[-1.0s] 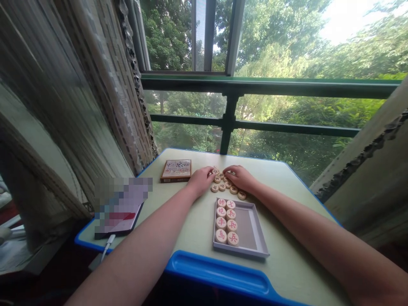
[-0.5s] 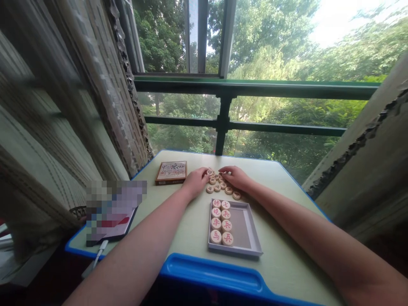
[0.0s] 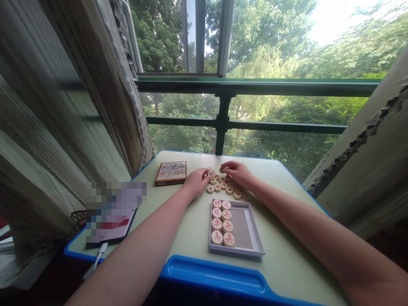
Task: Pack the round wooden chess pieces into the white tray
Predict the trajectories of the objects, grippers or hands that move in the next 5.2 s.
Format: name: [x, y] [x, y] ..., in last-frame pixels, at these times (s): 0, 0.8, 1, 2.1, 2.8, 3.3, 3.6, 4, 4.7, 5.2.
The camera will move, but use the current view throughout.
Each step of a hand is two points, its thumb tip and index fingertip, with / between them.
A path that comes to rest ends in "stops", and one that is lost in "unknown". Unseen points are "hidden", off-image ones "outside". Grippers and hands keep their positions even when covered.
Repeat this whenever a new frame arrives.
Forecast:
round wooden chess piece: [222, 169] [221, 166] [217, 170] [217, 169] [244, 212] [244, 212] [245, 212] [246, 212] [247, 214] [241, 212]
left hand: [210, 176]/[210, 172] [213, 176]/[211, 169] [213, 174]/[212, 169] [217, 175]/[218, 166] [230, 201]/[236, 203] [233, 204]/[239, 206] [232, 201]/[237, 199] [231, 200]/[237, 200] [223, 191]/[228, 196] [210, 180]/[214, 179]
right hand: [223, 170]/[220, 167] [221, 171]/[219, 162] [218, 173]/[216, 162] [223, 170]/[221, 167] [246, 212]/[242, 207] [246, 215]/[243, 211] [247, 214]/[243, 210] [247, 214]/[243, 211] [249, 208]/[247, 206] [246, 207]/[243, 207]

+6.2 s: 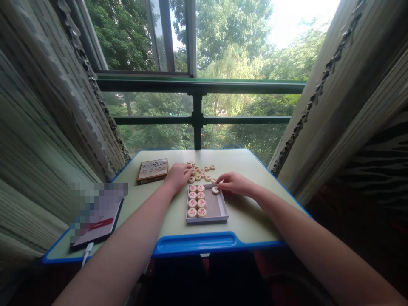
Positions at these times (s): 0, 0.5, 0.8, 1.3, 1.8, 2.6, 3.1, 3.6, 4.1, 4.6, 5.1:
round wooden chess piece: hidden [191, 166] [200, 168] [211, 175] [214, 174] [216, 185] [217, 187] stops
left hand: [192, 169]/[193, 169] [193, 171]/[193, 162] [202, 172]/[202, 163] [215, 181]/[214, 173] [214, 179]/[213, 173] [213, 183]/[215, 184] [213, 187]/[216, 192] [214, 188]/[217, 193] [215, 190]/[216, 193] [213, 189]/[215, 194] [211, 190]/[212, 195]
right hand: [217, 187]/[215, 186] [215, 184]/[215, 186] [216, 179]/[214, 181] [215, 174]/[215, 179] [216, 175]/[215, 174] [218, 186]/[217, 182] [217, 190]/[218, 186] stops

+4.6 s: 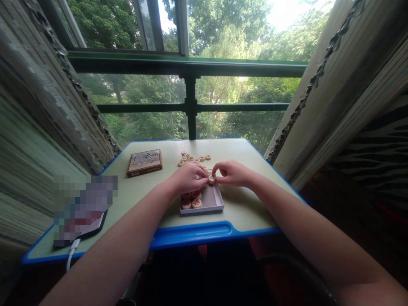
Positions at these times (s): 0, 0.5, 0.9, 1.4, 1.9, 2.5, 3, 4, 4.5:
left hand: [208, 180]/[210, 184] [206, 180]/[207, 186] [207, 178]/[205, 187] [209, 169]/[205, 187] [209, 169]/[204, 188] [209, 167]/[207, 184] [210, 168]/[207, 184] [178, 145]/[187, 153] [182, 146]/[190, 157]
right hand: [215, 180]/[214, 177] [214, 180]/[214, 176] [213, 180]/[214, 177] [213, 180]/[214, 177] [213, 180]/[214, 176] [214, 179]/[214, 176] [213, 179]/[214, 176] [216, 165]/[214, 162] [212, 160]/[209, 159]

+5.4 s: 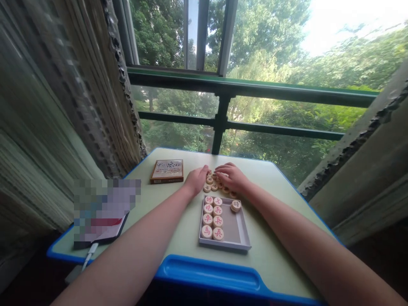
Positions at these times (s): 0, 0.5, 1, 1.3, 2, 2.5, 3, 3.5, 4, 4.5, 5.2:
round wooden chess piece: hidden hidden [217, 178] [217, 178] [218, 177] [223, 171] [237, 216] [235, 225] [236, 219] [236, 218] [235, 216]
left hand: [207, 165]/[211, 174] [207, 166]/[210, 175] [208, 167]/[210, 177] [207, 168]/[208, 176] [203, 170]/[204, 167] [201, 176]/[206, 171] [214, 172]/[219, 170] [214, 174]/[216, 178] [214, 176]/[216, 181] [214, 177]/[216, 182] [207, 177]/[212, 181]
right hand: [216, 173]/[213, 173] [218, 175]/[213, 174] [220, 175]/[217, 176] [219, 176]/[216, 174] [219, 176]/[217, 175] [222, 171]/[221, 165] [239, 223]/[234, 219] [238, 228]/[233, 226] [239, 222]/[235, 221] [237, 220]/[237, 221] [236, 215]/[237, 217]

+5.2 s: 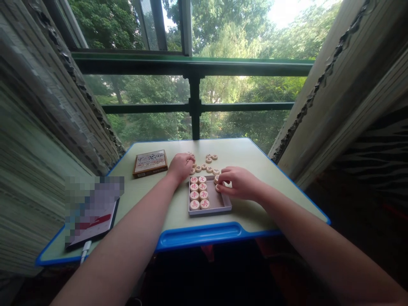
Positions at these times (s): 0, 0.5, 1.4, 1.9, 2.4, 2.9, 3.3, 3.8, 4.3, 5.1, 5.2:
round wooden chess piece: hidden hidden [210, 169] [210, 169] [211, 169] [215, 168] [217, 168] stops
left hand: [190, 160]/[196, 163] [189, 162]/[195, 164] [185, 164]/[192, 158] [189, 168]/[194, 164] [186, 166]/[194, 161] [186, 168]/[195, 165] [196, 168]/[197, 165] [196, 164]/[195, 166] [193, 164]/[196, 165] [197, 166]/[194, 166] [197, 166]/[194, 164]
right hand: [218, 186]/[220, 187] [219, 180]/[219, 180] [227, 168]/[215, 169] [226, 170]/[215, 170] [227, 171]/[213, 169] [224, 170]/[215, 169] [225, 170]/[218, 168] [227, 169]/[219, 168] [224, 169]/[220, 170] stops

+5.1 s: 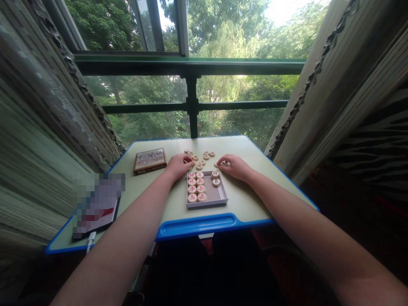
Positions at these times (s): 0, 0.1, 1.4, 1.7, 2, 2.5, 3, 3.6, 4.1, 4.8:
left hand: [195, 163]/[192, 163] [195, 163]/[193, 161] [190, 161]/[195, 160] [186, 160]/[193, 159] [186, 158]/[193, 154] [182, 161]/[191, 153] [182, 159]/[186, 151] [191, 151]/[192, 156] stops
right hand: [220, 165]/[217, 165] [220, 166]/[217, 165] [222, 165]/[219, 158] [222, 164]/[219, 160] [220, 159]/[214, 159] [208, 160]/[200, 165] [207, 165]/[202, 165] [204, 166]/[203, 164] [207, 165]/[203, 165] [208, 167]/[201, 164]

